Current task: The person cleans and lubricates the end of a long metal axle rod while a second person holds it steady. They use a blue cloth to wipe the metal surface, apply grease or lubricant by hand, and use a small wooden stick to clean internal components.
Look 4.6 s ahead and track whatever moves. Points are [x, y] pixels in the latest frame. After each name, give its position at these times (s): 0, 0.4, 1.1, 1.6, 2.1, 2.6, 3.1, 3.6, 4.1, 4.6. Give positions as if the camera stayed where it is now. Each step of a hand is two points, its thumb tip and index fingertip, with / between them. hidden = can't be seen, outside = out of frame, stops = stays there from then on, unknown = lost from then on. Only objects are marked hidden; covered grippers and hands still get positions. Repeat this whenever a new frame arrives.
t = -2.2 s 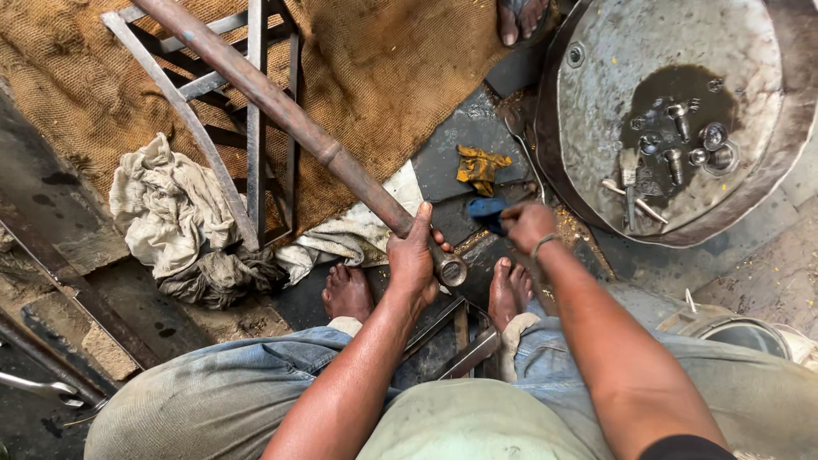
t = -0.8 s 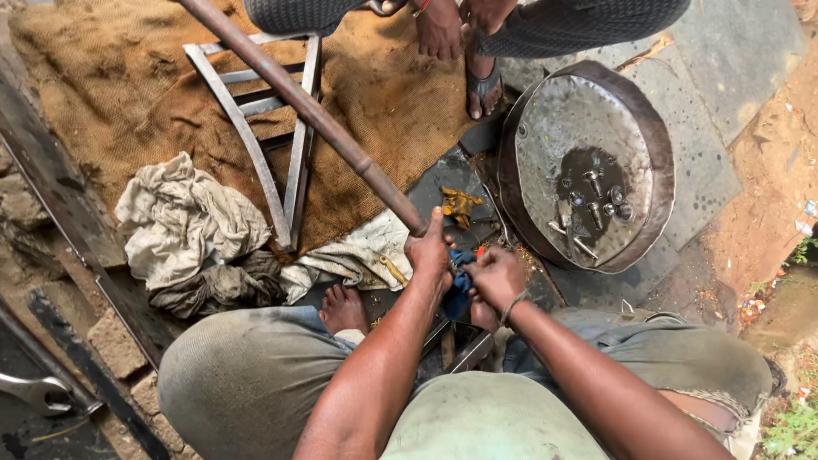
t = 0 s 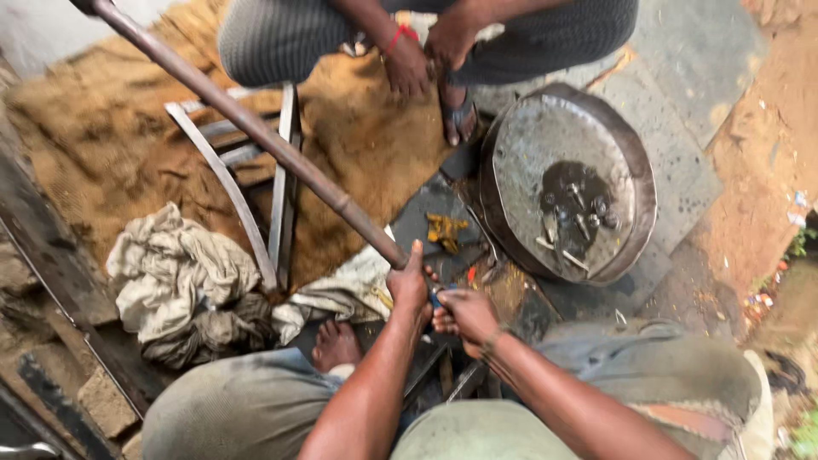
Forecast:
small blue cloth: [436, 298] [440, 296] [449, 292] [443, 292] [437, 292] [438, 281] [437, 285] [435, 289] [436, 300] [448, 295]
right hand: [440, 305]/[443, 299] [452, 306]/[452, 307] [468, 301]/[459, 278] [442, 299]/[443, 295] [443, 293]/[445, 279] [455, 310]/[440, 290] [449, 297]/[447, 290] [443, 299]/[450, 284] [445, 298]/[435, 290] [455, 306]/[440, 298]

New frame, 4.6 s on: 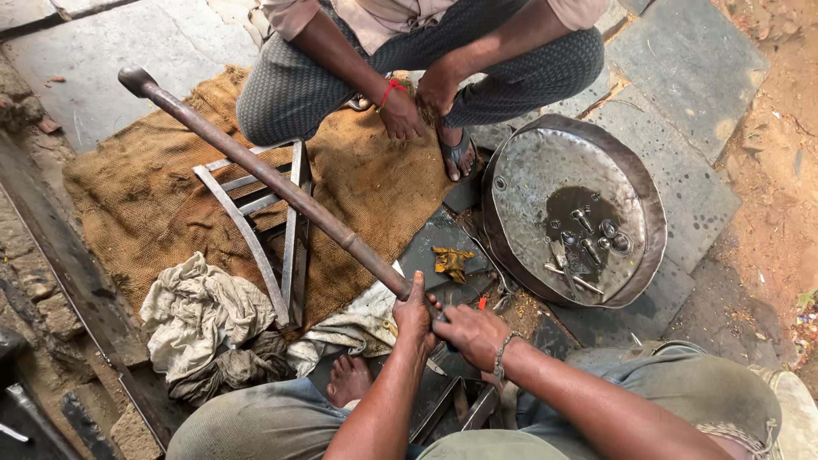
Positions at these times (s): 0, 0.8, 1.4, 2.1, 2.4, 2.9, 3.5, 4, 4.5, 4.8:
small blue cloth: [451, 326] [469, 316] [440, 319] [497, 333] [470, 321] [453, 335] [445, 343] [446, 332] [455, 366] [456, 346]
right hand: [457, 336]/[442, 329] [483, 312]/[484, 317] [457, 321]/[454, 316] [503, 335]/[513, 342] [490, 325]/[477, 306] [456, 331]/[452, 334] [460, 342]/[455, 338] [465, 328]/[450, 308] [457, 368]/[468, 377] [473, 349]/[465, 329]

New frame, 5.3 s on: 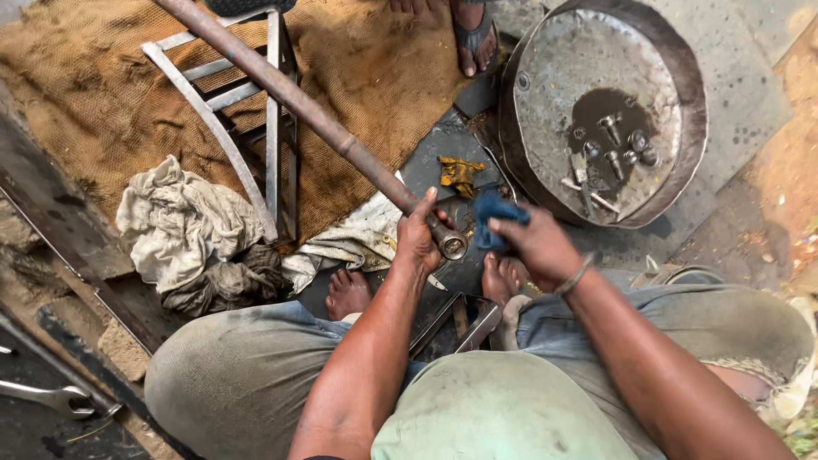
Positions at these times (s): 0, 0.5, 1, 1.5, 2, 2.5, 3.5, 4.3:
long rusty metal axle rod: [268, 77] [260, 77] [253, 87] [233, 91] [238, 94] [254, 96] [227, 80] [252, 121]
small blue cloth: [495, 218] [477, 245] [455, 243] [498, 203] [498, 222] [493, 228] [456, 286] [456, 286]
knife with yellowish wooden handle: [431, 280] [431, 280] [431, 280] [431, 280] [431, 280] [431, 280] hidden [522, 290]
left hand: [431, 193]/[433, 206] [426, 196]/[427, 207] [406, 192]/[406, 204] [401, 191]/[405, 211] [404, 191]/[408, 207] [408, 190]/[412, 204] [396, 196]/[403, 212] [391, 198]/[405, 219]
right hand: [483, 232]/[474, 225] [478, 242]/[477, 229] [452, 260]/[454, 245] [500, 208]/[501, 191] [498, 220]/[501, 205] [495, 215]/[499, 220] [402, 260]/[401, 254] [524, 235]/[509, 244]

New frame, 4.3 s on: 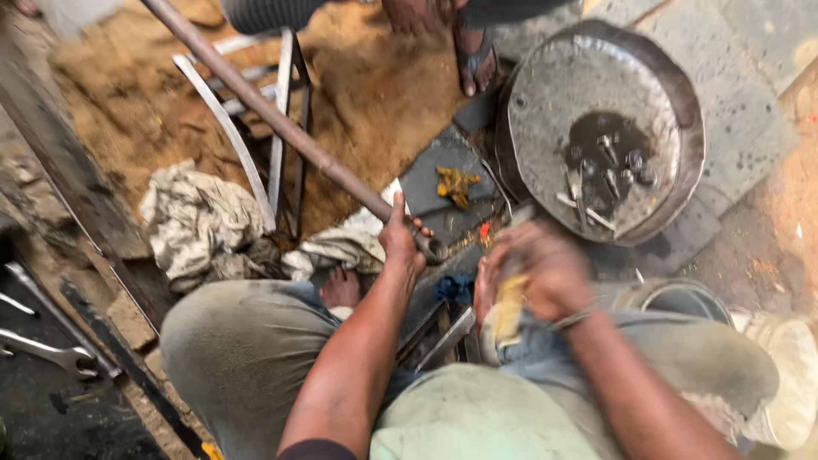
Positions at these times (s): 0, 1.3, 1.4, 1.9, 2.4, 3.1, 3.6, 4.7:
long rusty metal axle rod: [266, 110] [262, 95] [261, 99] [264, 107] [276, 95] [269, 102] [282, 112] [289, 114]
knife with yellowish wooden handle: [513, 284] [446, 243] [445, 235] [442, 231] [450, 236] [434, 234] [445, 213] [452, 205]
right hand: [519, 234]/[504, 242] [459, 259]/[460, 256] [463, 255]/[457, 248] [462, 251]/[458, 247] [445, 253]/[460, 243] [457, 241]/[458, 237] [429, 232]/[445, 238] [440, 243]/[451, 239]

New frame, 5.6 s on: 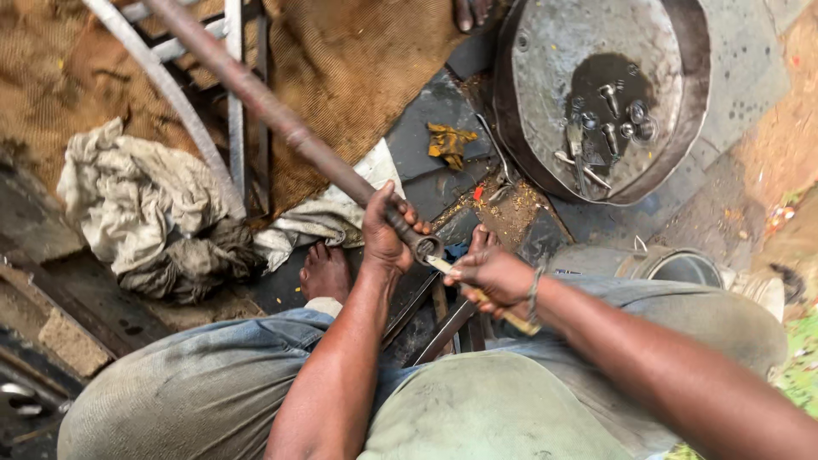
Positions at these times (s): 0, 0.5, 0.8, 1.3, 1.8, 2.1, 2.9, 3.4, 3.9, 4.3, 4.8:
long rusty metal axle rod: [230, 72] [214, 70] [214, 67] [209, 68] [198, 57] [193, 55] [190, 50] [213, 50] [205, 45] [207, 55] [206, 55]
knife with yellowish wooden handle: [479, 294] [466, 283] [458, 262] [451, 272] [450, 312] [464, 319] [486, 262] [542, 254] [532, 252] [491, 248] [477, 293]
left hand: [386, 186]/[397, 208] [382, 184]/[391, 207] [381, 183]/[389, 208] [381, 183]/[390, 208] [380, 181]/[391, 204] [383, 178]/[394, 199] [388, 179]/[394, 198] [393, 173]/[396, 197] [391, 173]/[395, 196] [395, 174]/[398, 193] [396, 173]/[405, 193]
right hand: [450, 274]/[446, 284] [468, 291]/[454, 269] [471, 265]/[456, 259] [469, 288]/[434, 265] [436, 279]/[428, 256] [442, 290]/[430, 262] [486, 277]/[486, 245] [541, 225]/[544, 204] [531, 224]/[526, 227] [493, 253]/[493, 246] [461, 270]/[452, 271]

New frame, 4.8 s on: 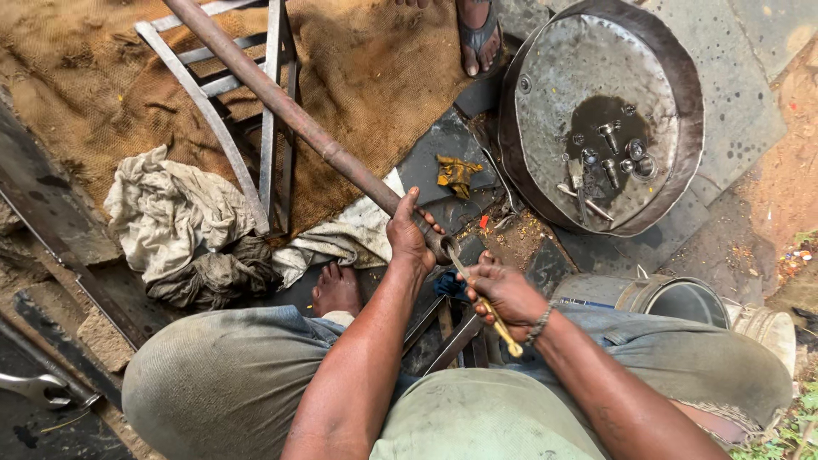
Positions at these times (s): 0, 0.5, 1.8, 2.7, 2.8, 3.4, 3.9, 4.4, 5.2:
long rusty metal axle rod: [262, 86] [266, 92] [268, 85] [273, 88] [271, 87] [268, 85] [269, 87] [279, 93] [282, 94]
knife with yellowish wooden handle: [483, 302] [469, 265] [456, 264] [454, 267] [454, 263] [486, 238] [469, 220] [500, 253] [472, 201]
left hand: [412, 189]/[420, 209] [412, 193]/[417, 211] [410, 199]/[408, 215] [413, 203]/[413, 216] [411, 203]/[410, 217] [406, 210]/[407, 221] [402, 209]/[404, 225] [415, 206]/[415, 214] [416, 203]/[416, 212]
right hand: [469, 279]/[461, 280] [462, 262]/[467, 269] [454, 263]/[459, 262] [452, 266]/[455, 274] [449, 265]/[452, 263] [458, 253]/[452, 249] [445, 257]/[438, 256] [489, 255]/[485, 235] [457, 219]/[458, 225]

